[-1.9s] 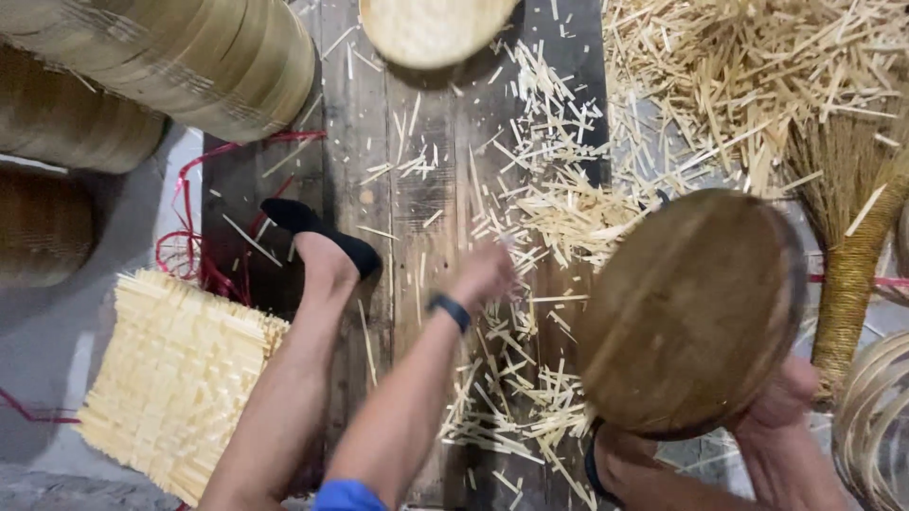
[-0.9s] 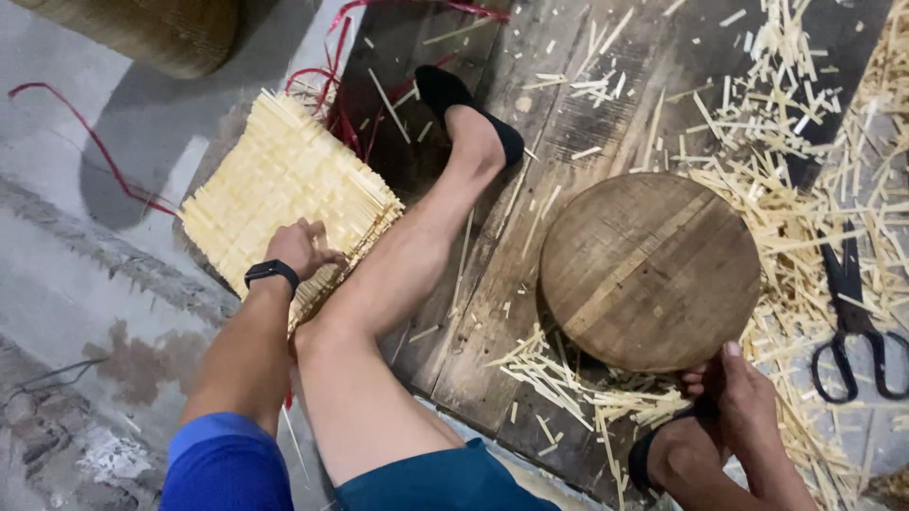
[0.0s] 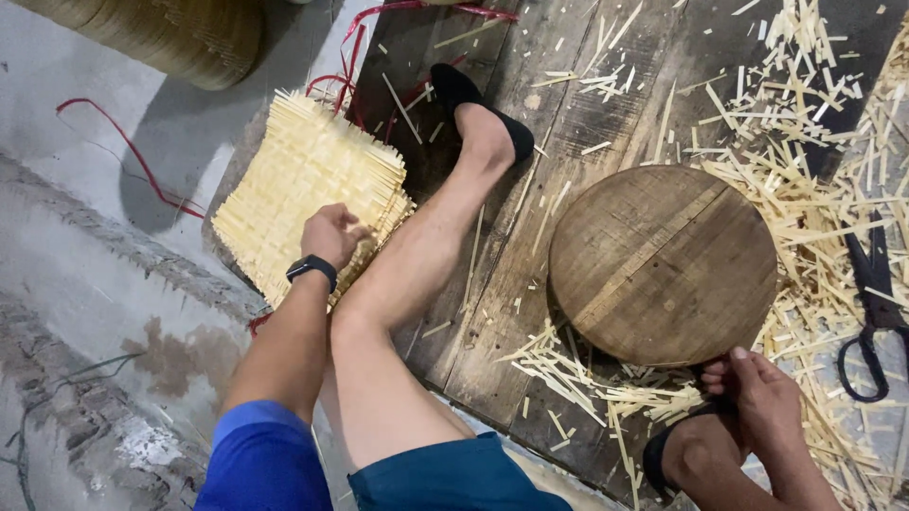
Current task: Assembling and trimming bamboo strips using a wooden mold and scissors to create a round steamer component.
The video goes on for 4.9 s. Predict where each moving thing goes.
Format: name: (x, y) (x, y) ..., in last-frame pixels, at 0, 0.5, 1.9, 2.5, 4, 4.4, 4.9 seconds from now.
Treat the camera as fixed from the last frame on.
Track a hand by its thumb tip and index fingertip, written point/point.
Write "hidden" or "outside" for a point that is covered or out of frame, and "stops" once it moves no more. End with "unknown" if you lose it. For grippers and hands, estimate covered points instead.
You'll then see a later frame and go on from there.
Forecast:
woven bamboo mat: (310, 196) (305, 189) (692, 244) (687, 244) (684, 268) stops
thin bamboo hoop: hidden hidden hidden hidden outside outside (816, 411)
left hand: (370, 230)/(353, 217) (357, 235)/(343, 232) (565, 240)/(551, 239) (561, 238)/(547, 222) (651, 198)/(646, 161) (756, 205)/(767, 245) (743, 242)/(710, 297)
right hand: (741, 348)/(718, 360) (737, 356)/(718, 366) (654, 314)/(672, 266) (651, 310)/(669, 263) unknown

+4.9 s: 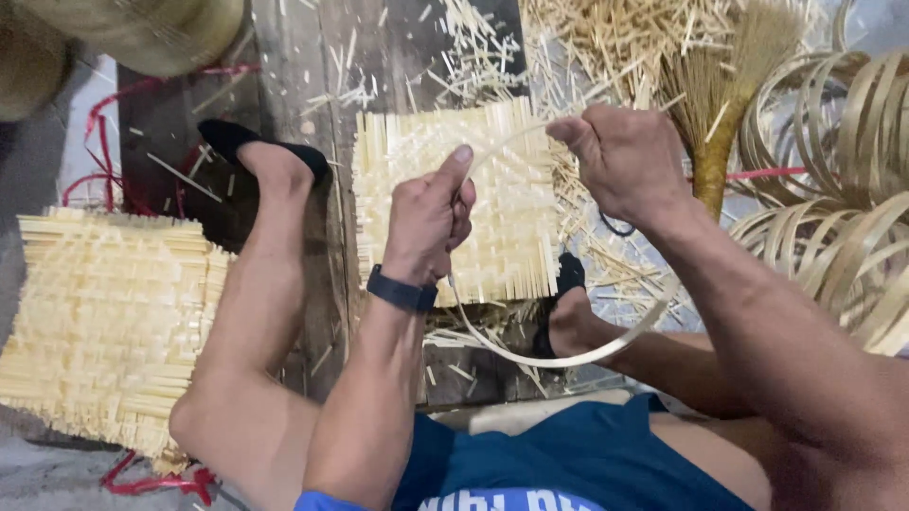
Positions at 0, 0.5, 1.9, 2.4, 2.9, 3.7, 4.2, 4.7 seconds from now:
woven bamboo mat: (457, 203) (457, 203) (457, 203) (457, 203) (457, 203) (457, 203) (457, 203) (463, 149)
thin bamboo hoop: (561, 241) (530, 177) (483, 164) (455, 193) (452, 192) (459, 203) (455, 201) (470, 169)
left hand: (459, 152)/(466, 203) (387, 187)/(409, 229) (332, 201)/(357, 228) (359, 198)/(351, 196) (367, 212)/(355, 199) (377, 227)/(369, 217) (372, 227)/(366, 221) (436, 91)/(434, 85)
right hand: (556, 132)/(594, 164) (673, 96)/(641, 115) (628, 156)/(617, 185) (547, 176)/(547, 168) (535, 187)/(540, 180) (539, 187)/(547, 182) (539, 191)/(544, 187) (429, 271)/(428, 215)

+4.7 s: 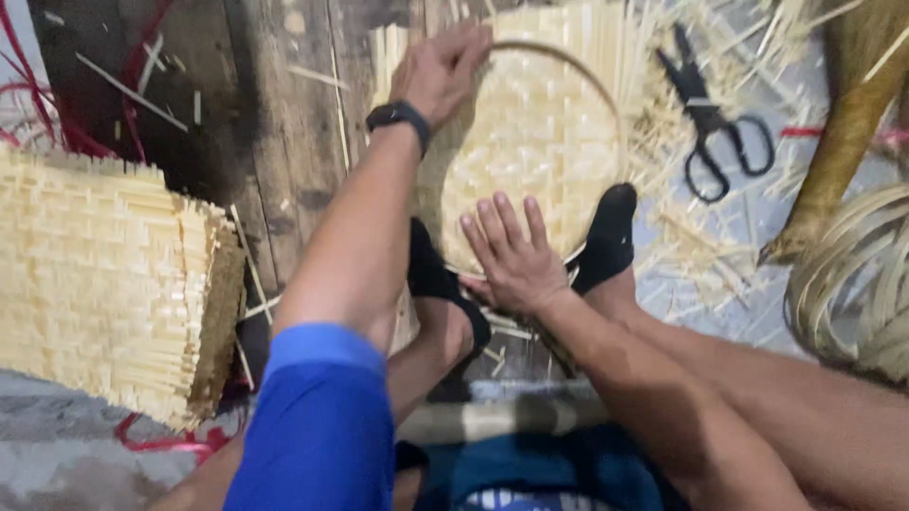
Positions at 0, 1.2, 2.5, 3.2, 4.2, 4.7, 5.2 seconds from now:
round wooden mold: hidden hidden hidden (506, 202) (527, 249) (520, 196) (510, 199)
woven bamboo mat: (518, 149) (506, 197) (493, 229) (511, 203) (538, 247) (534, 192) (521, 196)
thin bamboo hoop: (520, 159) (503, 204) (489, 228) (506, 203) (523, 250) (519, 197) (511, 201)
black scissors: (706, 116) (706, 116) (706, 116) (706, 116) (671, 189) (683, 198) (625, 177)
left hand: (486, 44)/(483, 30) (463, 73)/(447, 107) (368, 194)/(395, 194) (392, 158)/(380, 173) (567, 165)/(547, 139) (562, 93)/(525, 50) (577, 197)/(508, 145)
right hand: (457, 282)/(461, 217) (572, 96)/(569, 145) (598, 183)/(562, 197) (622, 169)/(613, 167) (678, 236)/(709, 208) (665, 227)/(687, 245) (650, 198)/(665, 197)

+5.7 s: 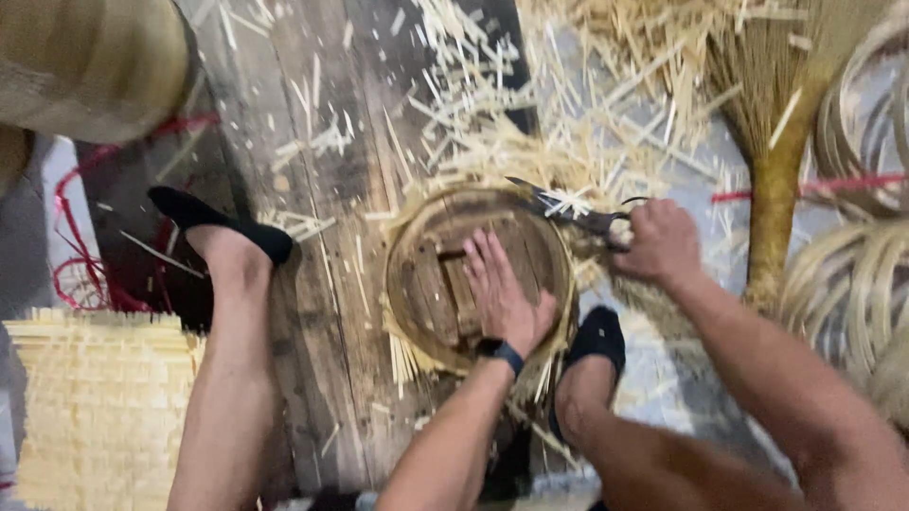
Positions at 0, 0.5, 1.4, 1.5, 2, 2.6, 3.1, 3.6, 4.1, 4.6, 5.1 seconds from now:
black scissors: (589, 220) (569, 212) (582, 221) (559, 216) (556, 211) (593, 212) (593, 215) (590, 223) (597, 220) (579, 223) (579, 219)
left hand: (541, 291)/(482, 232) (535, 320)/(510, 243) (545, 252)/(467, 255) (549, 258)/(472, 251) (557, 293)/(491, 254) (532, 359)/(509, 282) (520, 341)/(505, 278) (548, 311)/(491, 240) (529, 344)/(517, 254) (546, 275)/(464, 263) (549, 306)/(484, 261)
right hand: (607, 253)/(640, 236) (598, 237)/(628, 204) (602, 248)/(639, 232) (591, 242)/(613, 218) (591, 230)/(614, 224) (628, 219)/(652, 220) (635, 223)/(656, 220) (635, 233)/(647, 220) (633, 223)/(653, 214) (618, 224)/(637, 217) (621, 236)/(641, 214)

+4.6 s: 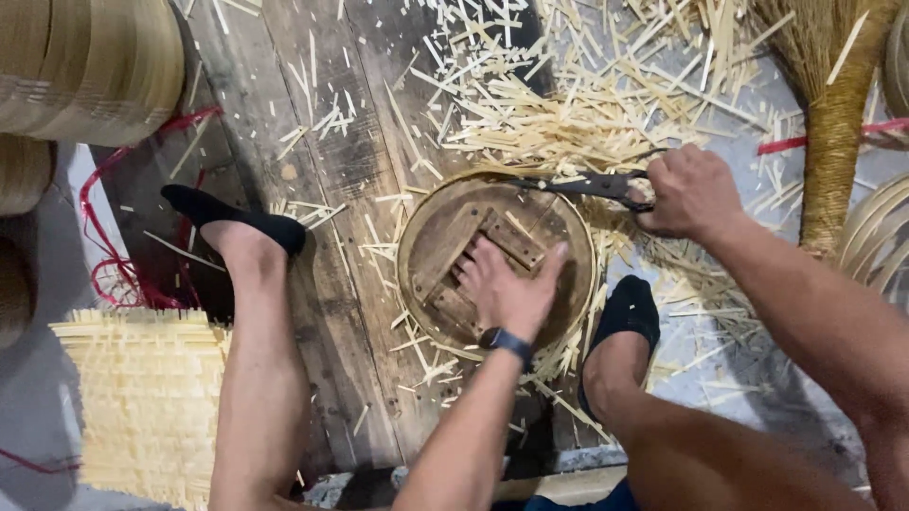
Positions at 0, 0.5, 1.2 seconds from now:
black scissors: (599, 186) (600, 182) (593, 204)
left hand: (560, 247)/(475, 238) (565, 280)/(495, 235) (555, 309)/(506, 248)
right hand: (642, 186)/(663, 177) (645, 198)/(669, 172) (625, 242)/(655, 216)

